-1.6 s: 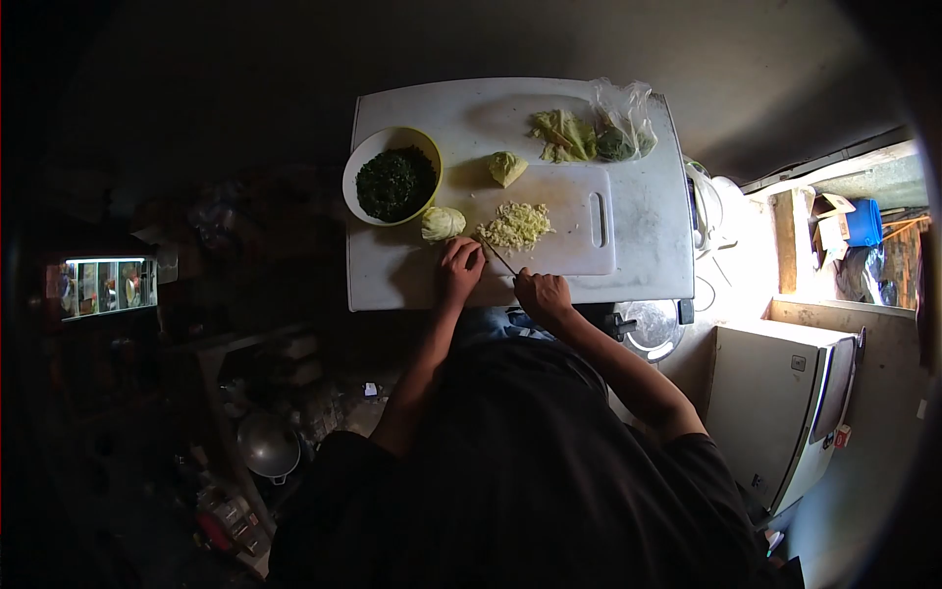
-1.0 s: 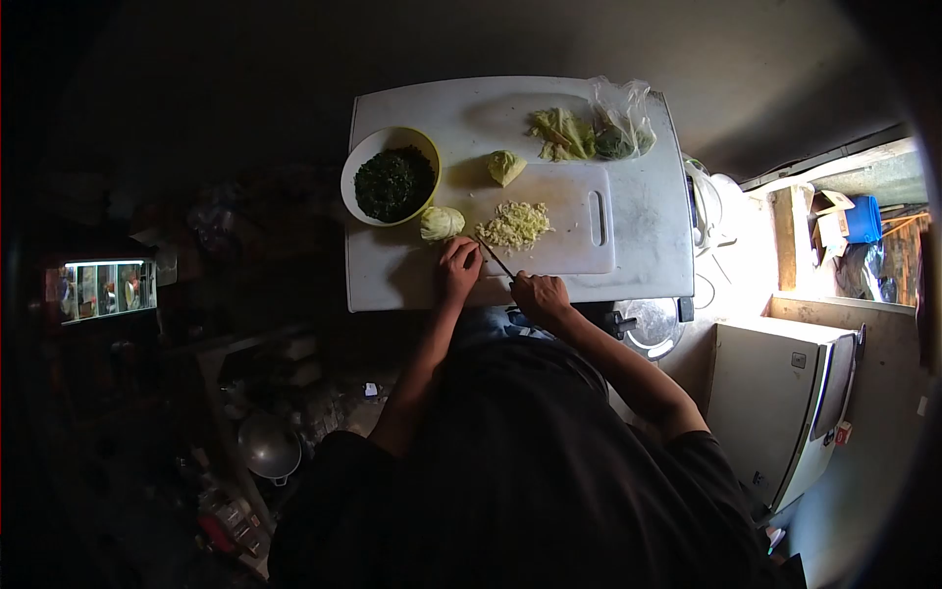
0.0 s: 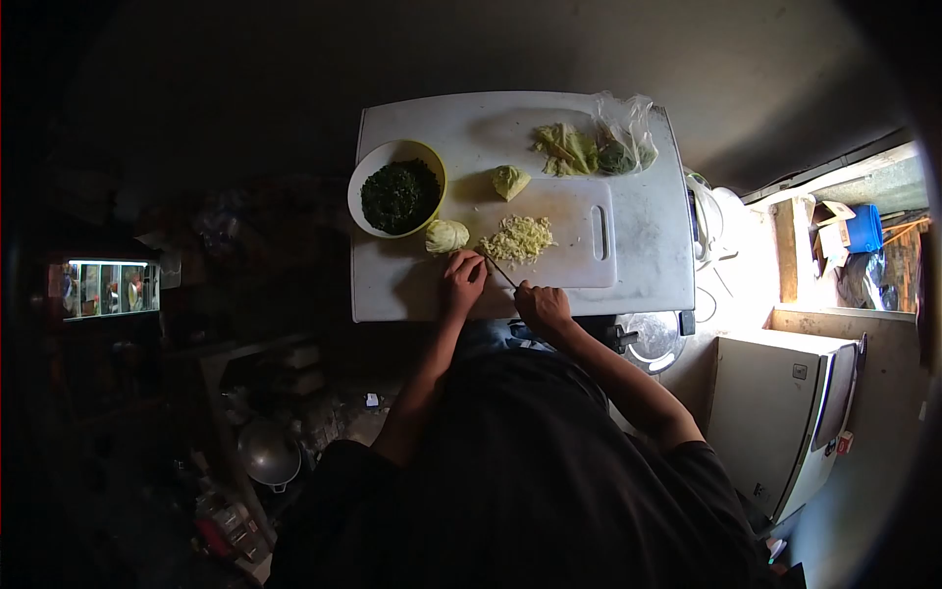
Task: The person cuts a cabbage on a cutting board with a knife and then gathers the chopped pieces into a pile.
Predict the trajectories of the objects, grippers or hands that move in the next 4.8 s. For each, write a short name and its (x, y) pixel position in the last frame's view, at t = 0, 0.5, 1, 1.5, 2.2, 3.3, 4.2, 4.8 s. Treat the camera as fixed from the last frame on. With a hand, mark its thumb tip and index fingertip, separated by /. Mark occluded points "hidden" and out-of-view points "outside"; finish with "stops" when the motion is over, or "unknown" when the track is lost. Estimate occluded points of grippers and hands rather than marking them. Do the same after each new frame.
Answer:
kitchen knife: (503, 274) (499, 261) (498, 276) (500, 276) (500, 275) (531, 258) (524, 261) (514, 261)
left hand: (483, 259)/(481, 254) (480, 258)/(478, 248) (478, 256)/(475, 253) (479, 256)/(478, 250) (481, 254)/(480, 251) (518, 241)/(518, 230) (514, 227)/(513, 221) (531, 208)/(524, 209)
right hand: (522, 295)/(529, 294) (512, 284)/(524, 283) (511, 298)/(523, 295) (513, 298)/(524, 295) (512, 296)/(521, 292) (538, 284)/(545, 279) (526, 279)/(539, 278) (517, 280)/(521, 271)

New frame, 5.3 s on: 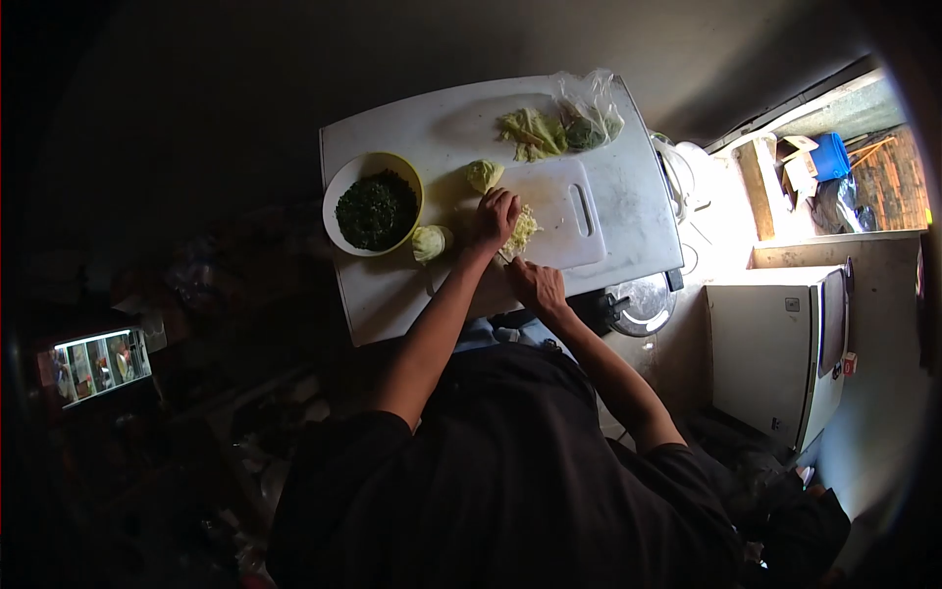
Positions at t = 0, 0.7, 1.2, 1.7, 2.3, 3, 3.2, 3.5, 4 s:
kitchen knife: (505, 255) (518, 245) (523, 235) (518, 226) (534, 207) (528, 217) (529, 224) (526, 233) (525, 234)
left hand: (519, 200)/(511, 203) (516, 185)/(509, 190) (514, 184)/(508, 192) (516, 183)/(511, 190) (520, 181)/(516, 184) (527, 179)/(522, 181) (532, 185)/(527, 187) stops
right hand: (515, 270)/(520, 268) (529, 253)/(539, 252) (536, 243)/(541, 238) (534, 235)/(541, 228) (542, 214)/(544, 211) (538, 226)/(547, 217) (538, 228)/(547, 223) (535, 237)/(547, 233) (539, 232)/(539, 230)

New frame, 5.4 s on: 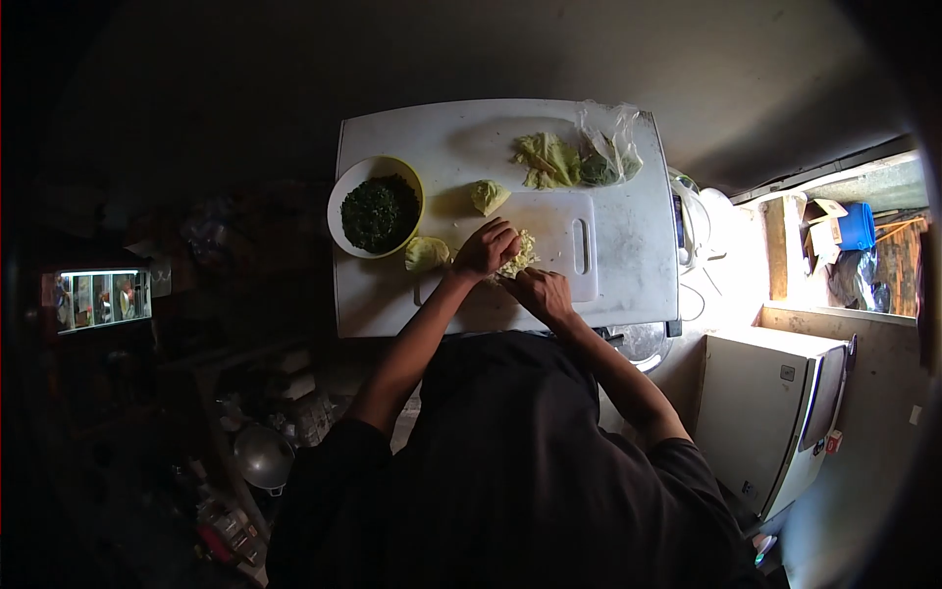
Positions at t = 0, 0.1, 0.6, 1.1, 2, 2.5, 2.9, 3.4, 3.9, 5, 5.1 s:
kitchen knife: (497, 277) (504, 278) (517, 261) (520, 253) (528, 248) (508, 275) (496, 282) (539, 235) (520, 263) (513, 269) (512, 269)
pile of chopped cabbage: (518, 255) (518, 255) (518, 255) (518, 255) (518, 255) (518, 255) (518, 255) (503, 246) (503, 268) (512, 258) (512, 258)
left hand: (516, 238)/(509, 240) (516, 241)/(509, 243) (531, 230)/(524, 230) (539, 218)/(533, 218) (546, 217)/(539, 215) (506, 225)/(499, 231) (464, 255)/(467, 261) (471, 252)/(471, 260) (517, 226)/(511, 226) (525, 225)/(525, 221) (527, 218)/(526, 214)
right hand: (517, 285)/(521, 278) (510, 282)/(525, 282) (524, 270)/(535, 269) (532, 260)/(546, 260) (531, 257)/(549, 258) (517, 284)/(532, 288) (510, 296)/(516, 292) (555, 254)/(563, 258) (525, 274)/(537, 275) (526, 284)/(530, 278) (525, 286)/(528, 280)

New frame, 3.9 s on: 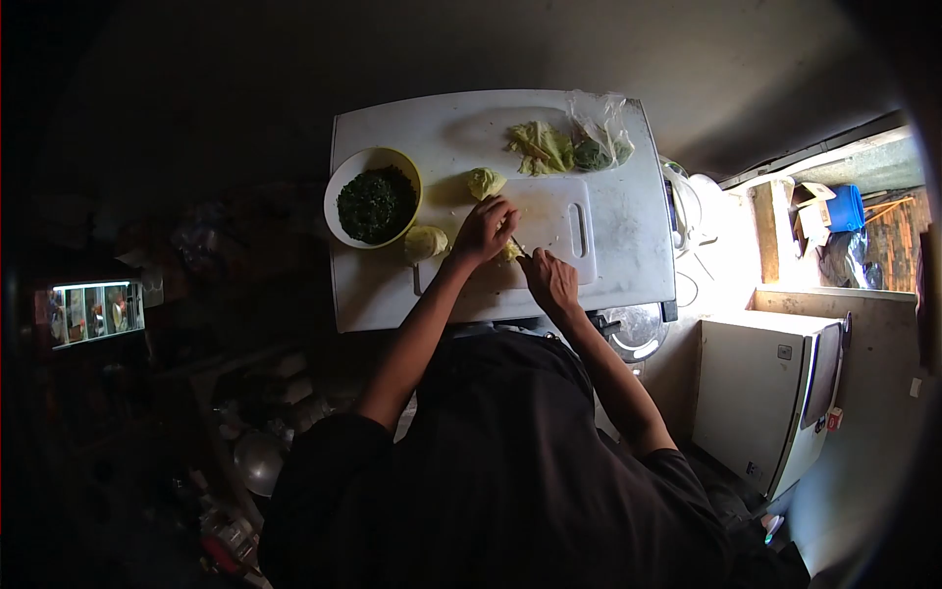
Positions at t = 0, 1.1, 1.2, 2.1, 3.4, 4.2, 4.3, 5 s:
kitchen knife: (520, 247) (512, 253) (512, 253) (520, 247) (520, 218) (520, 241) (520, 236) (517, 247)
left hand: (516, 209)/(510, 210) (523, 209)/(523, 206) (524, 203)/(524, 199) (525, 201)/(525, 192) (515, 194)/(515, 188) (518, 197)/(521, 193) stops
right hand: (525, 258)/(537, 259) (527, 268)/(529, 262) (525, 269)/(528, 264) (539, 253)/(534, 245) (539, 216)/(528, 210) (539, 245)/(530, 241) (540, 244)/(533, 239) (534, 260)/(530, 253)

